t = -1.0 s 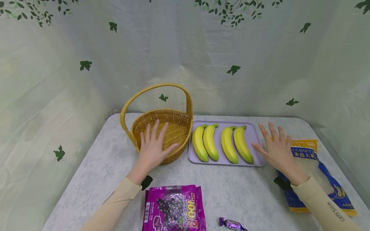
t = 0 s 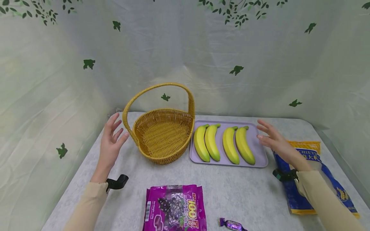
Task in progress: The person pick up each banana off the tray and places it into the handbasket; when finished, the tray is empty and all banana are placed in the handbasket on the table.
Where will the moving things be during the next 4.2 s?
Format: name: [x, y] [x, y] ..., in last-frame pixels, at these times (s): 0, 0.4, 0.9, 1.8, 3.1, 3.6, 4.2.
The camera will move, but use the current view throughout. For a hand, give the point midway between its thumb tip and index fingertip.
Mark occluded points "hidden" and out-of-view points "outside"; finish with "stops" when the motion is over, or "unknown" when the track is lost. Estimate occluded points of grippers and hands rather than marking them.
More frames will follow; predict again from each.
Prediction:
yellow banana: [243, 145] [243, 145] [243, 145] [242, 145] [197, 142] [173, 140] [156, 137]
right hand: [252, 128] [250, 132] [242, 136] [233, 138] [188, 137] [162, 136] [146, 134]

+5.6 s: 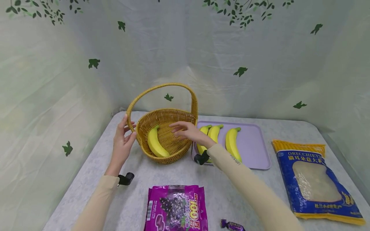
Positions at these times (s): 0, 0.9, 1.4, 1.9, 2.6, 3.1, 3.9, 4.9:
yellow banana: [231, 146] [231, 146] [231, 146] [231, 146] [227, 144] [205, 142] [165, 133] [164, 139]
right hand: [167, 130] [230, 126] [231, 135] [224, 140] [222, 137] [200, 136] [159, 127] [159, 136]

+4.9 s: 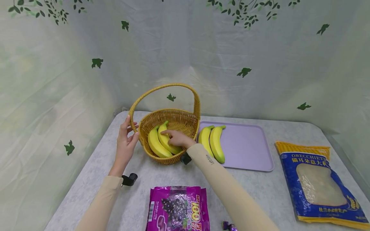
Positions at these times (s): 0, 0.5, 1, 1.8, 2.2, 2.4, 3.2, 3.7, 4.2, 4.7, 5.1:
yellow banana: [216, 144] [216, 144] [216, 144] [216, 144] [215, 144] [215, 144] [214, 141] [198, 141] [179, 131] [173, 129] [173, 133]
right hand: [160, 137] [163, 132] [191, 124] [220, 134] [211, 138] [209, 138] [208, 134] [192, 134] [173, 125] [167, 125] [166, 131]

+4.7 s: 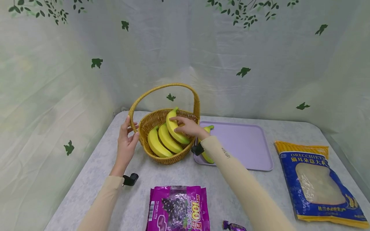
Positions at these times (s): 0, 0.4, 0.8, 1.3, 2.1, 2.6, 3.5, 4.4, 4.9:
yellow banana: [205, 144] [205, 144] [205, 144] [205, 144] [205, 144] [205, 144] [207, 142] [188, 137] [179, 132]
right hand: [167, 125] [166, 131] [167, 133] [170, 126] [204, 128] [204, 136] [199, 138] [180, 129] [172, 124]

